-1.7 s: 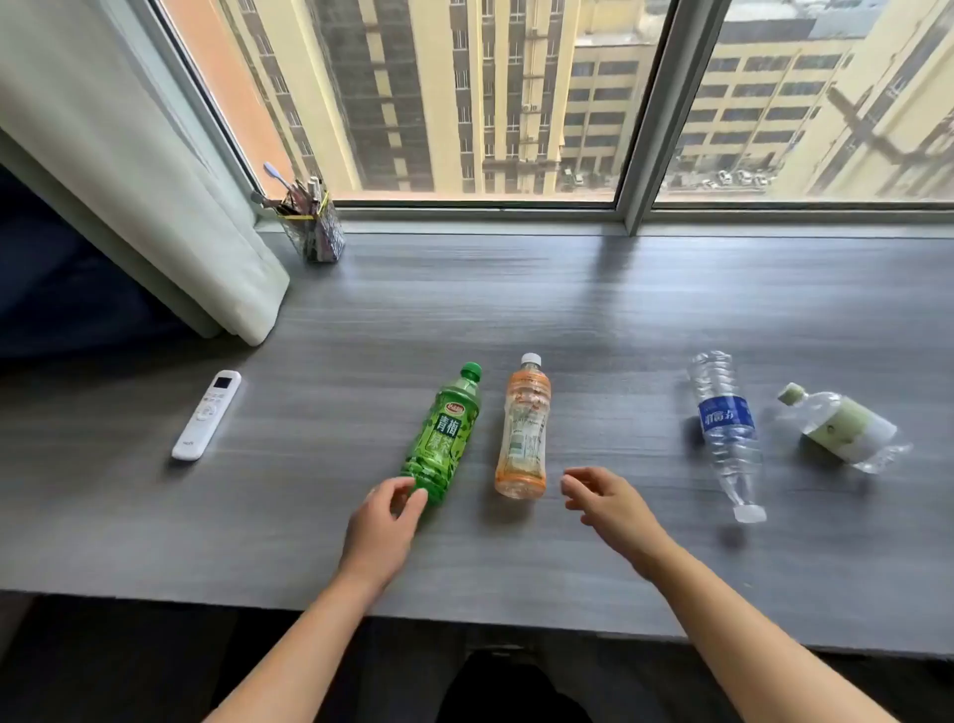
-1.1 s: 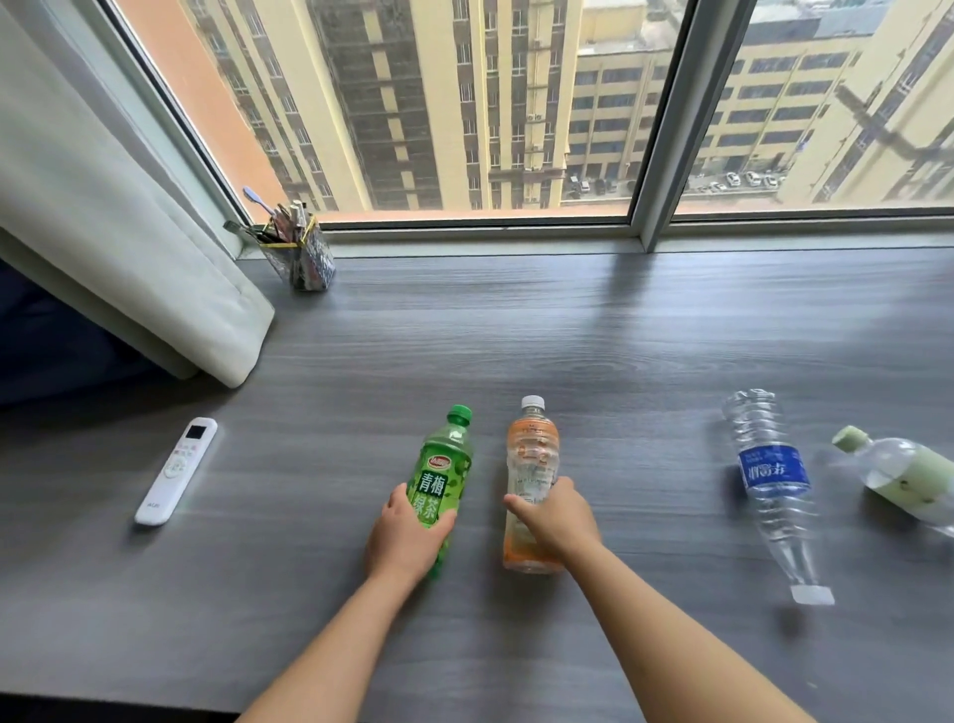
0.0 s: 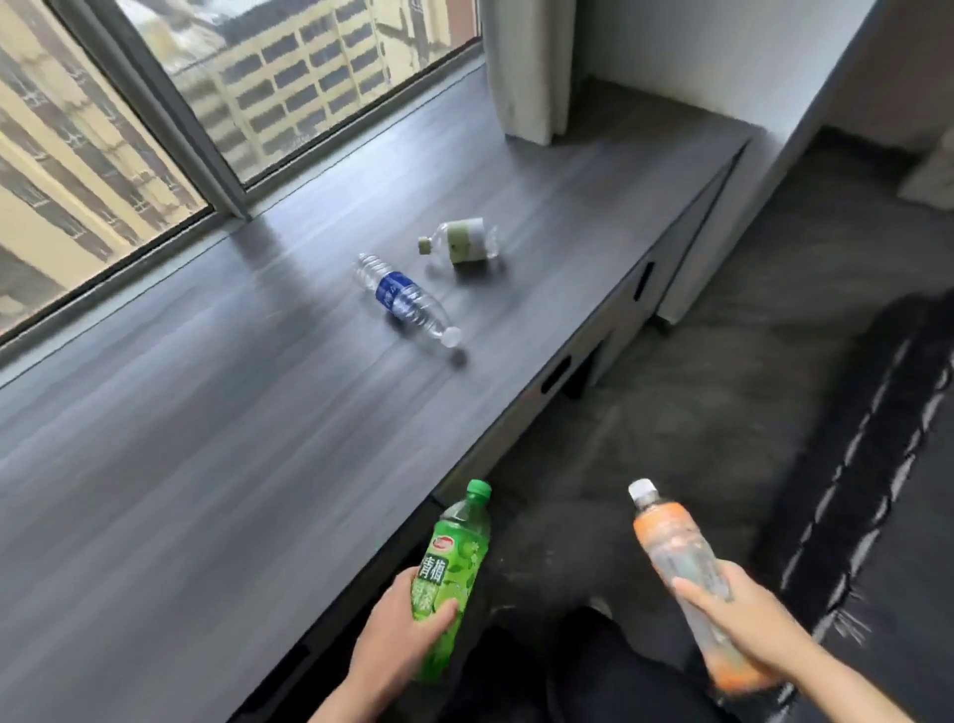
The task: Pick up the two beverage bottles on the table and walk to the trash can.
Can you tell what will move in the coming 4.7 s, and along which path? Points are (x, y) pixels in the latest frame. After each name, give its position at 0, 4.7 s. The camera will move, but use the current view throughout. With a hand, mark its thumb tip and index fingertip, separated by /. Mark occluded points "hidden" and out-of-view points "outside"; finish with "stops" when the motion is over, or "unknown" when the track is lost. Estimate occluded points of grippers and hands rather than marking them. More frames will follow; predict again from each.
green tea bottle with green cap: (447, 578) outside
orange-label bottle with white cap: (696, 587) outside
left hand: (456, 601)/(435, 571) outside
right hand: (671, 585)/(687, 575) outside

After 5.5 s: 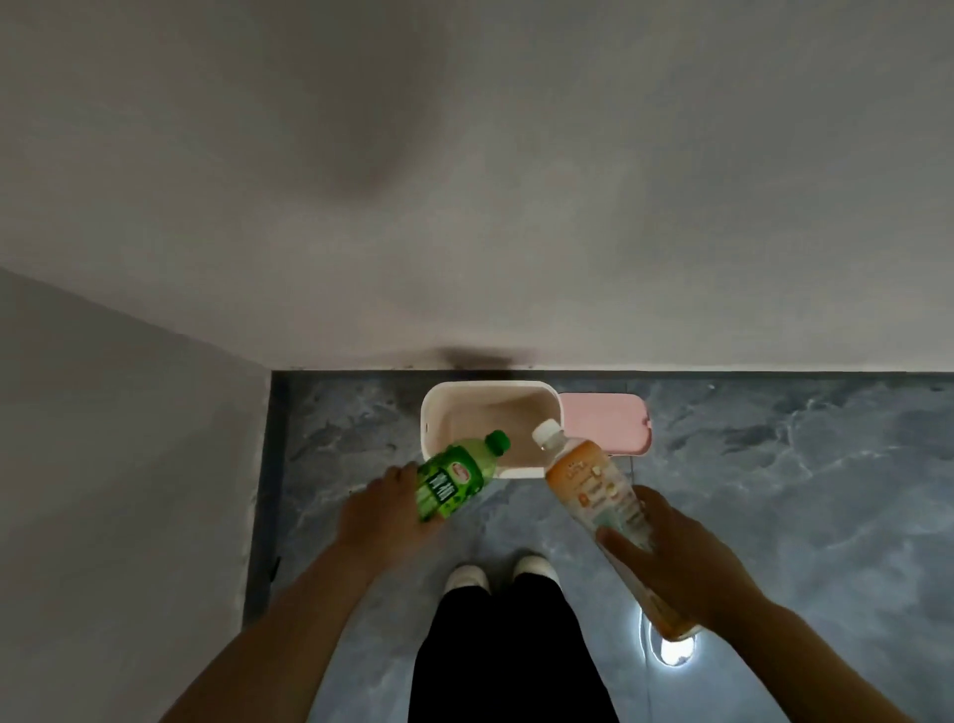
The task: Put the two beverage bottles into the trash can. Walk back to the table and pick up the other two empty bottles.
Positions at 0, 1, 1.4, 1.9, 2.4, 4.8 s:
green tea bottle with green cap: (444, 483) hidden hidden (483, 423) stops
orange-label bottle with white cap: (614, 522) (536, 456) (495, 439) (484, 445) (487, 441) hidden
left hand: (446, 511)/(415, 465) (468, 424)/(468, 408) (436, 446)/(436, 428) (437, 438)/(432, 419) (426, 446)/(424, 431) unknown
right hand: (594, 532)/(612, 497) (521, 478)/(534, 430) (488, 452)/(501, 422) (482, 462)/(488, 430) (513, 442)/(510, 447) outside

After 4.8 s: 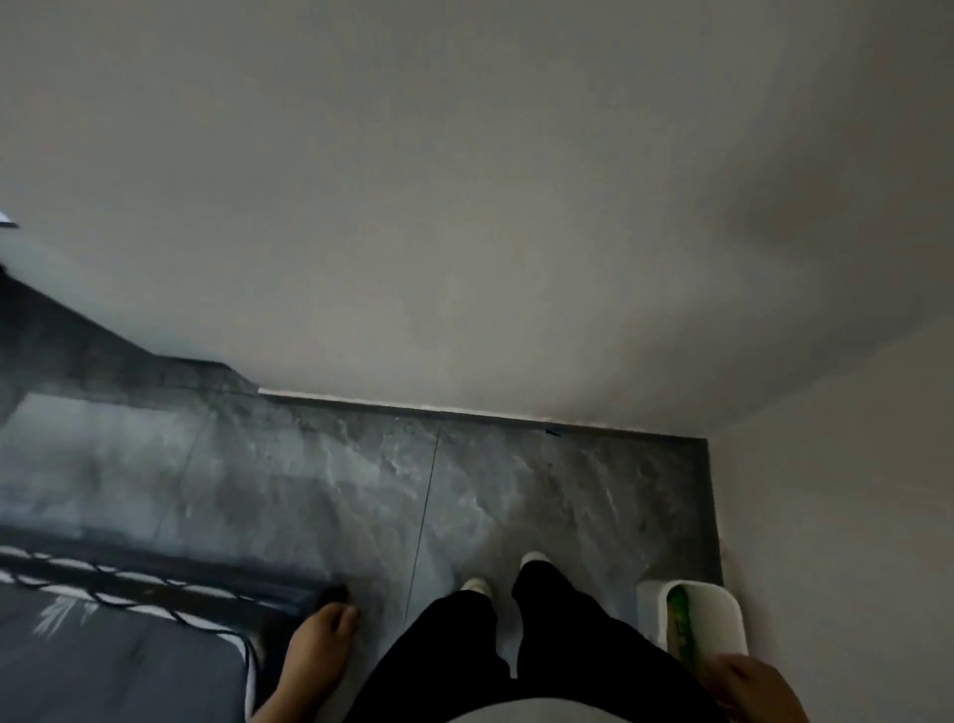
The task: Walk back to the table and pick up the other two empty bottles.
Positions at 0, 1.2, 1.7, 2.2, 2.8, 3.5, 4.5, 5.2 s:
left hand: (353, 613)/(360, 631) (216, 620)/(235, 618) (159, 666)/(165, 652) outside outside outside outside outside
right hand: (714, 671)/(707, 687) (490, 379)/(487, 390) (284, 350)/(275, 357) (259, 293)/(249, 299) (26, 315)/(16, 322) outside outside outside

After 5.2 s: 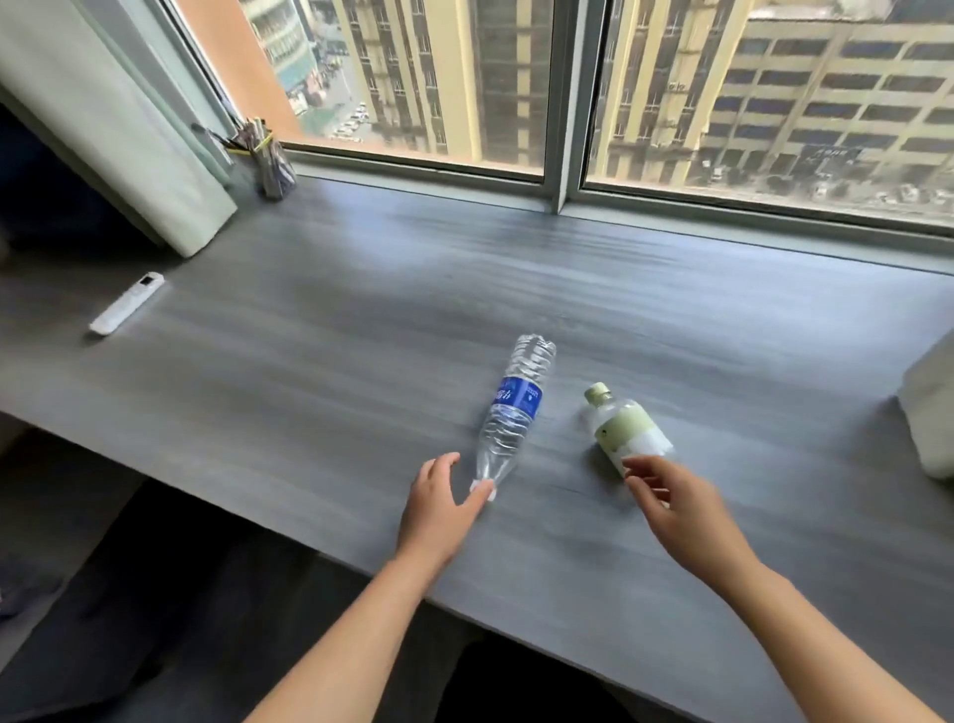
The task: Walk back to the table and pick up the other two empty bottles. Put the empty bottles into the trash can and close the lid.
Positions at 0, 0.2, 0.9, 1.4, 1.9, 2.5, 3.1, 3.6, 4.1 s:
clear water bottle with blue label: (513, 410) (514, 409) (487, 409) (497, 446) (525, 599) outside outside outside outside
small bottle with pale green label: (630, 435) (630, 435) (620, 431) (644, 484) outside outside outside outside hidden
left hand: (485, 478)/(454, 453) (523, 439)/(474, 402) (503, 434)/(472, 396) (509, 480)/(485, 425) (518, 652)/(533, 559) outside outside outside outside
right hand: (629, 483)/(620, 470) (632, 445)/(630, 426) (586, 437)/(636, 391) (611, 464)/(655, 439) outside/(691, 721) outside outside outside unknown

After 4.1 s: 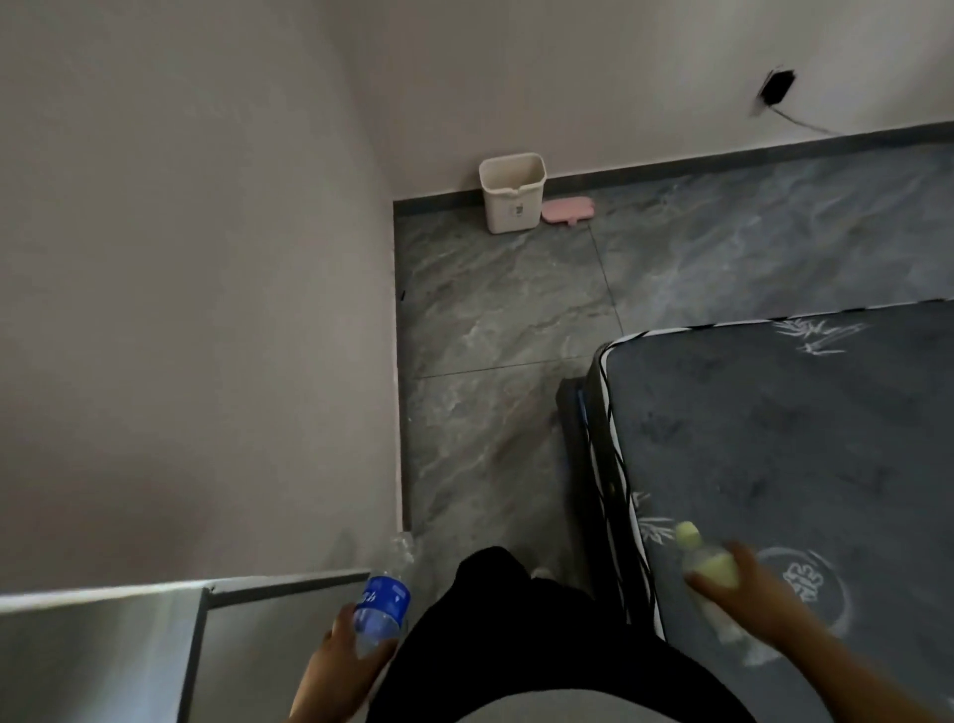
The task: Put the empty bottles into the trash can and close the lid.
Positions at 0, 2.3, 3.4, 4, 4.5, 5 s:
clear water bottle with blue label: (377, 617) (458, 123) (502, 151) (513, 179) (514, 176) (512, 171)
small bottle with pale green label: (723, 587) (659, 165) (551, 156) (532, 176) (527, 180) (521, 192)
left hand: (393, 647)/(360, 609) (469, 129)/(447, 149) (503, 160)/(496, 153) (510, 191)/(510, 176) (504, 186)/(505, 177) (499, 175)/(497, 170)
right hand: (682, 579)/(721, 553) (637, 147)/(660, 154) (539, 140)/(546, 140) (522, 169)/(525, 162) (518, 173)/(519, 164) (512, 182)/(509, 177)

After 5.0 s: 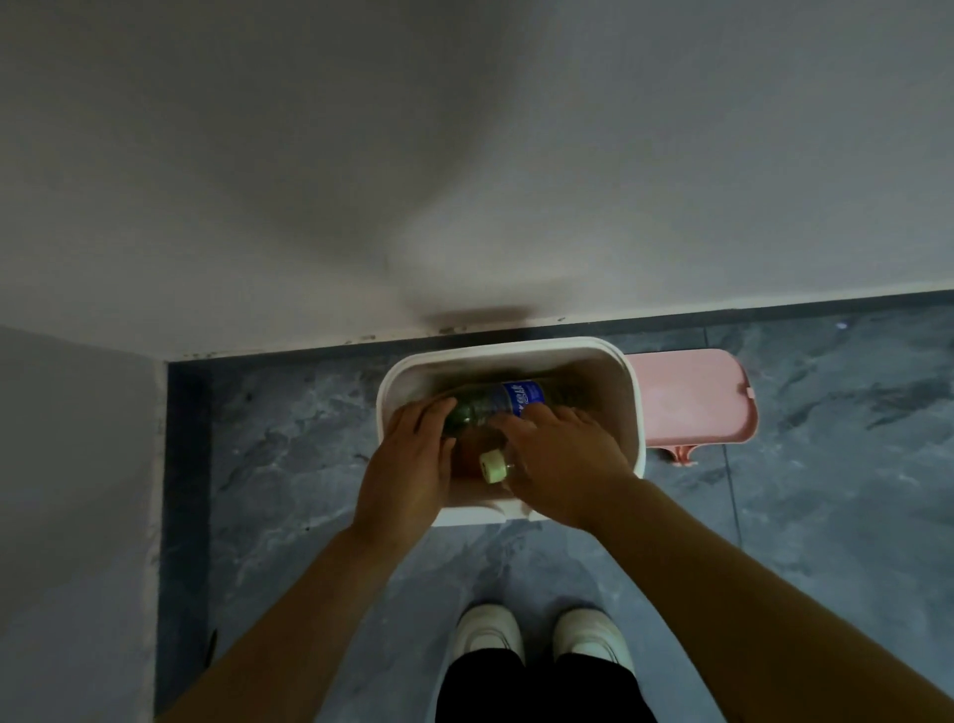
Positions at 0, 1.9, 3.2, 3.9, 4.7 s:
small bottle with pale green label: (534, 467) (546, 451) (546, 451) hidden hidden
pink trash can lid: (692, 398) (699, 400) (782, 352) (516, 429) (517, 430)
left hand: (451, 432)/(447, 387) (381, 420)/(374, 393) (393, 424)/(384, 390) (397, 428)/(380, 394) (402, 437)/(393, 415)
right hand: (497, 473)/(490, 414) (643, 437)/(647, 436) (951, 425)/outside (611, 466)/(605, 467) (596, 494)/(634, 428)

